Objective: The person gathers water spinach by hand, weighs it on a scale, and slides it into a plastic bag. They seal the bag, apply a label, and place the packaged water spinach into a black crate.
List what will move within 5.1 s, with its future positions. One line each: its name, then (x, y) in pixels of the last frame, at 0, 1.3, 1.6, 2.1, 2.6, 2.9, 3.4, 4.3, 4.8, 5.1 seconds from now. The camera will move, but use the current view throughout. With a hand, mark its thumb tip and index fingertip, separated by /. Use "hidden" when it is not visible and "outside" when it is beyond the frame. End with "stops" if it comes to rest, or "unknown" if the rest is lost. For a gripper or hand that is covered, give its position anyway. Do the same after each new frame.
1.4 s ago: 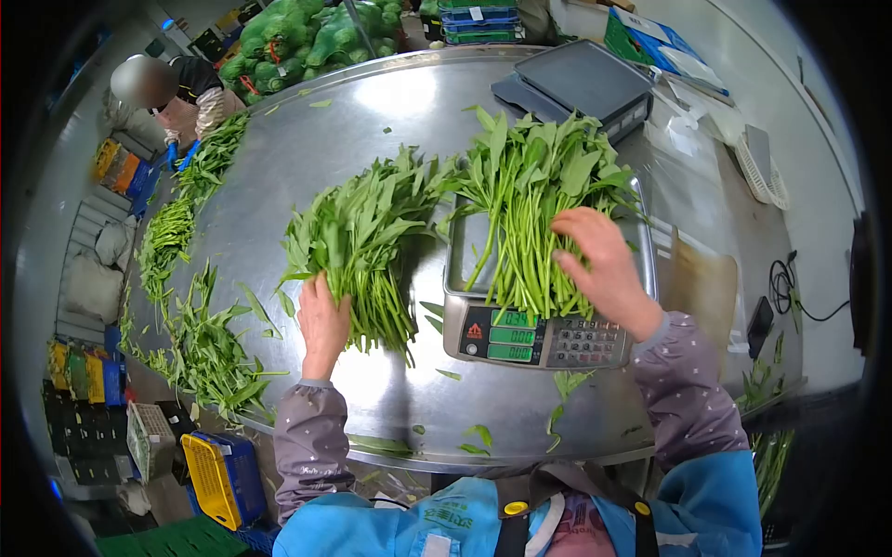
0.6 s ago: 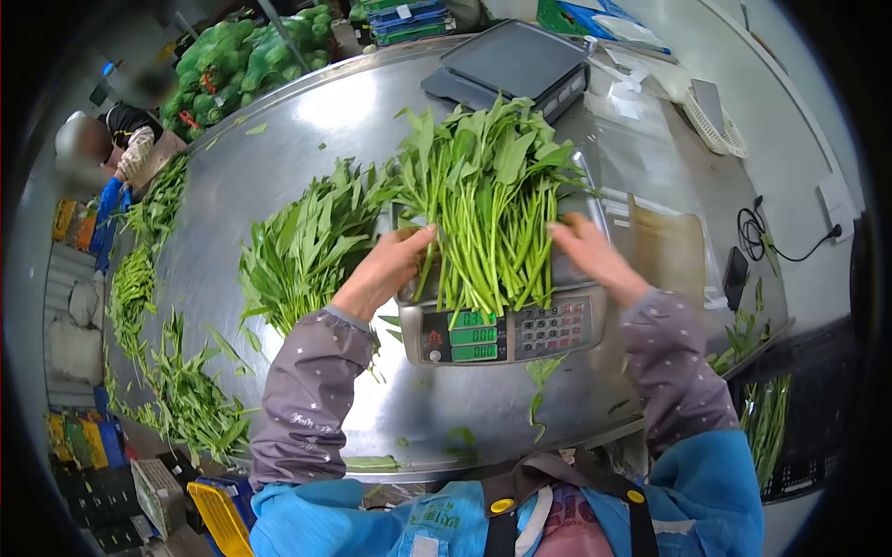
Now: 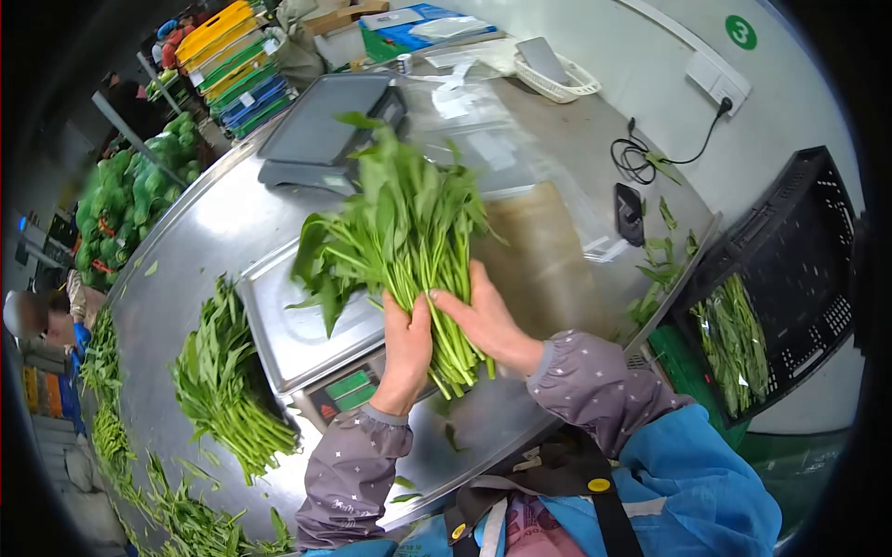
bunch of water spinach: (411, 251) (566, 261) (627, 328) (625, 370) (617, 331) (617, 313) (615, 315) (620, 321) (613, 313) (577, 292)
tan translucent plastic sheet: (537, 265) (560, 303) (594, 366) (587, 378) (601, 346) (603, 333) (602, 338) (605, 340) (590, 319) (562, 298)
clear plastic bag with blue label: hidden hidden hidden hidden (475, 162) (475, 162) (481, 164) (539, 242) (553, 267) (522, 270)
left hand: (419, 295)/(404, 272) (498, 283)/(498, 252) (563, 338)/(592, 307) (598, 397)/(618, 367) (594, 308)/(602, 301) (480, 189)/(483, 183) (495, 201)/(496, 190) (564, 262)/(559, 258) (562, 317)/(568, 293) (559, 347)/(562, 339)
right hand: (437, 292)/(457, 256) (612, 307)/(618, 305) (623, 396)/(625, 392) (613, 365)/(592, 336) (631, 371)/(623, 314) (649, 367)/(645, 313) (649, 370)/(643, 316) (639, 377)/(650, 322) (619, 343)/(625, 289) (579, 306)/(587, 256)

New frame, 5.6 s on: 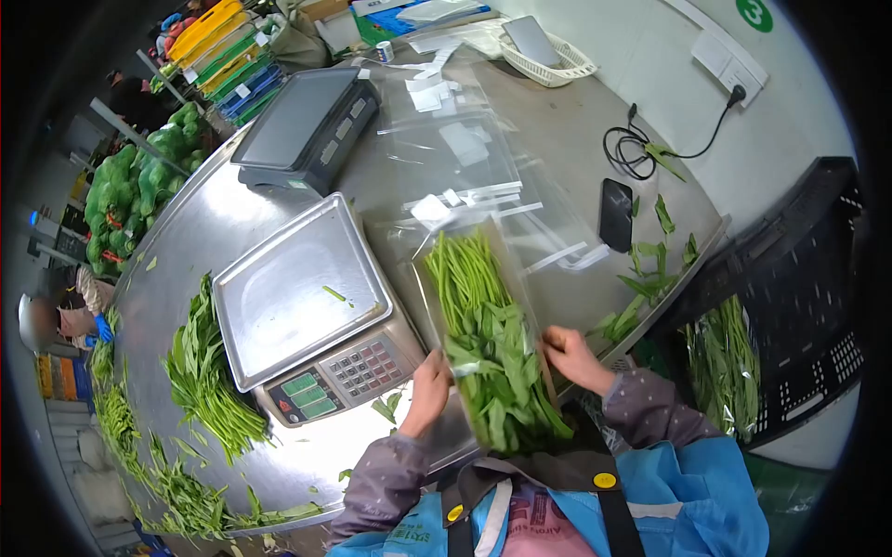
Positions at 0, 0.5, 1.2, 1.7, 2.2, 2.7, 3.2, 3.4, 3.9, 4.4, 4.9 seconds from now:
bunch of water spinach: (488, 341) (483, 332) (504, 341) (498, 271) (508, 266) (543, 234) (613, 137) (591, 225) (640, 271) (647, 257) (515, 240)
tan translucent plastic sheet: (485, 341) (490, 322) (498, 312) (502, 289) outside (619, 101) stops
clear plastic bag with blue label: (474, 299) (476, 304) (496, 305) (493, 256) (508, 238) (526, 195) (559, 102) (559, 192) (627, 249) (636, 232) (517, 256)
left hand: (449, 358)/(449, 344) (436, 362)/(442, 373) (377, 288)/(360, 251) (436, 248)/(467, 253) (466, 264)/(476, 247) (390, 80)/(406, 80) (359, 127)/(347, 75) (548, 343)/(543, 290) (576, 352)/(581, 324) (569, 339)/(575, 311) (458, 312)/(476, 314)
right hand: (541, 346)/(538, 345) (552, 351)/(562, 358) (682, 173)/(689, 224) (591, 322)/(585, 288) unknown

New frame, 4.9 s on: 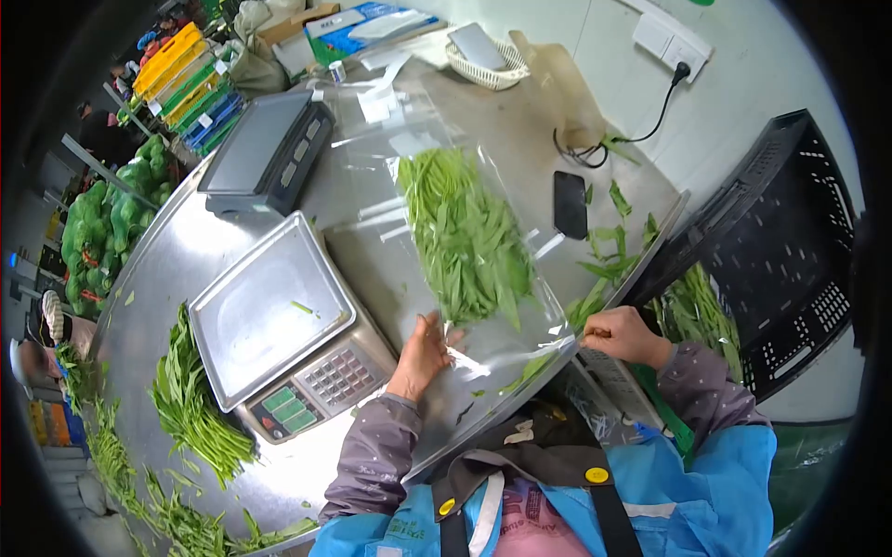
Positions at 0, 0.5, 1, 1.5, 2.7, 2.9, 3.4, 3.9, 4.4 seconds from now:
bunch of water spinach: (464, 237) (462, 231) (466, 229) (474, 199) (485, 165) (474, 210) (450, 266) stops
clear plastic bag with blue label: (471, 253) (472, 253) (473, 248) (475, 210) (484, 176) (473, 213) (451, 268) (459, 282) (461, 282)
left hand: (420, 313)/(440, 314) (422, 259)/(414, 262) (434, 222)/(430, 226) (437, 242)/(427, 207) (442, 182)/(432, 147) (456, 194)/(452, 171) (421, 303)/(385, 270) (446, 393)/(453, 394) (435, 390)/(452, 392)
right hand: (587, 338)/(593, 332) (514, 214)/(525, 208) (476, 191)/(479, 198) (522, 197)/(507, 181) (503, 136)/(507, 103) (490, 150)/(489, 131) (510, 232)/(519, 209) (552, 328)/(549, 294) (449, 405)/(453, 394)

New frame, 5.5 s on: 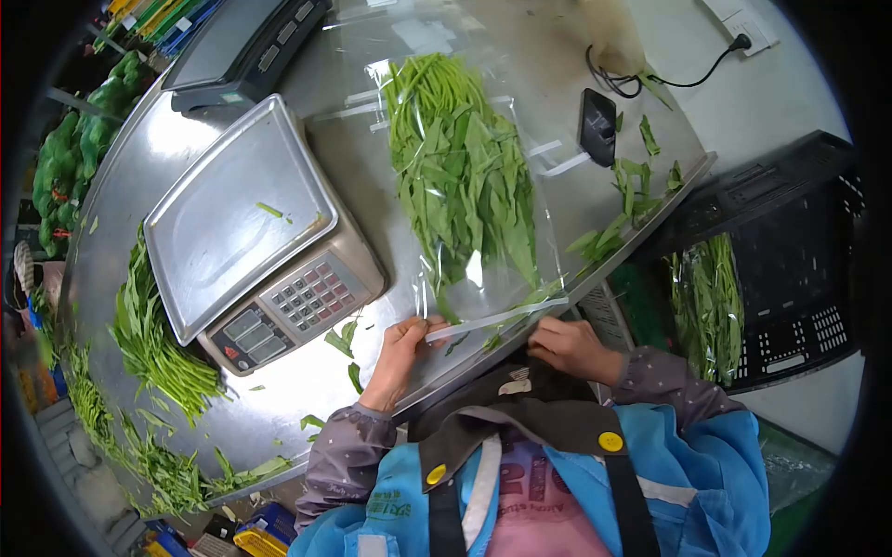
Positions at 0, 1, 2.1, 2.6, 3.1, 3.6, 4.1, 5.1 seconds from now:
bunch of water spinach: (460, 178) (460, 178) (465, 201) (463, 210) (473, 218) (500, 225) (464, 228) (495, 184)
clear plastic bag with blue label: (467, 195) (468, 187) (464, 202) (463, 210) (474, 218) (500, 225) (464, 225) (494, 180)
left hand: (425, 322)/(439, 324) (430, 321)/(443, 330) (430, 298)/(429, 298) (423, 273)/(404, 268) (414, 238)/(429, 244) (387, 238)/(411, 243) (421, 273)/(394, 252) (477, 294)/(474, 261)
right hand: (535, 354)/(540, 344) (449, 334)/(457, 330) (553, 251)/(557, 251) (539, 216)/(549, 216) (546, 193)/(532, 201) (579, 171)/(563, 178) (549, 193)/(555, 180) (550, 288)/(563, 260)

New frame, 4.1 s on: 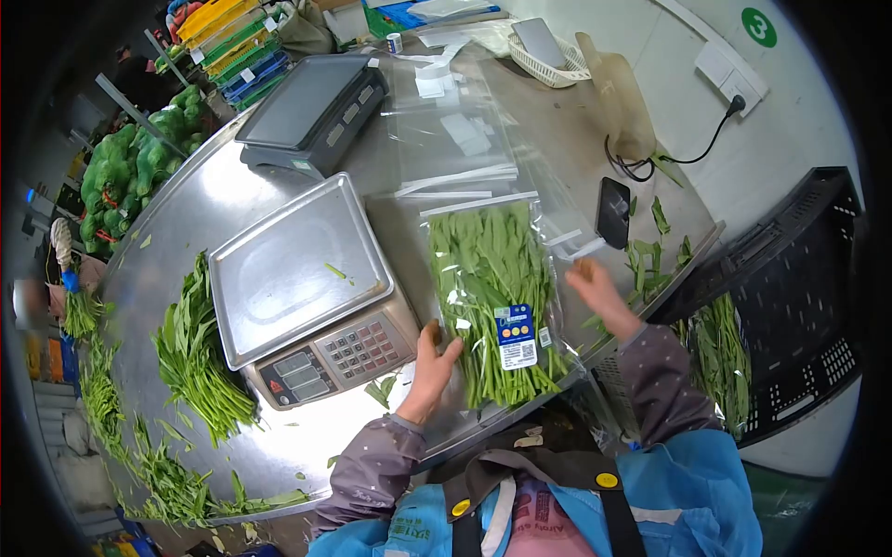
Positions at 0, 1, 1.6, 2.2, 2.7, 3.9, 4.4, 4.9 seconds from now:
bunch of water spinach: (495, 304) (524, 267) (461, 353) (458, 347) (444, 361) (424, 424) (440, 436) (437, 438)
clear plastic bag with blue label: (495, 301) (522, 264) (460, 348) (459, 343) (445, 361) (424, 419) (442, 430) (438, 430)
left hand: (457, 339)/(435, 321) (502, 358)/(501, 331) (462, 298)/(480, 287) (455, 293)/(479, 292) (446, 288)/(474, 292) (460, 301)/(474, 334) (467, 322)/(476, 356) (469, 307)/(478, 348)
right hand: (567, 275)/(573, 263) (563, 352)/(575, 330) (533, 408)/(515, 401) (530, 403)/(515, 397) (544, 376)/(553, 343) (444, 353)/(446, 359) (437, 374)/(438, 363) (482, 378)/(480, 377)

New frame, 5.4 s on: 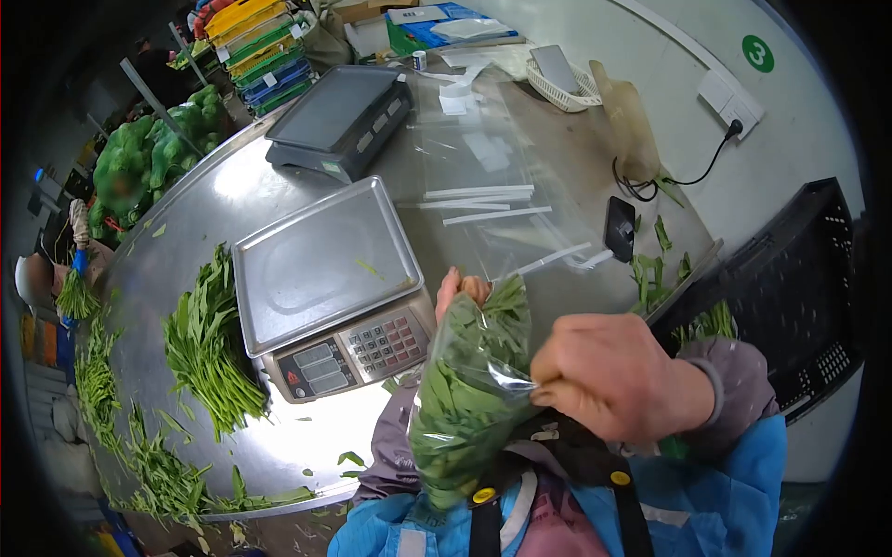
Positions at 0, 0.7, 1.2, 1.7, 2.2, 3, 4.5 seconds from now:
bunch of water spinach: (474, 383) (445, 318) (442, 284) (321, 260) (339, 288) (351, 312) (318, 326)
clear plastic bag with blue label: (474, 383) (445, 317) (445, 284) (323, 257) (338, 290) (360, 333) (342, 343)
left hand: (452, 266)/(464, 305) (423, 216)/(446, 245) (383, 221)/(393, 203) (182, 223)/(197, 231) (346, 249)/(340, 224) (311, 276)/(297, 243) (367, 470)/(365, 467)
right hand: (540, 394)/(550, 377) (500, 327)/(505, 313) (465, 421)/(470, 408) (389, 332)/(385, 326) (393, 445)/(382, 434) (432, 542)/(406, 531) (358, 427)/(387, 380)

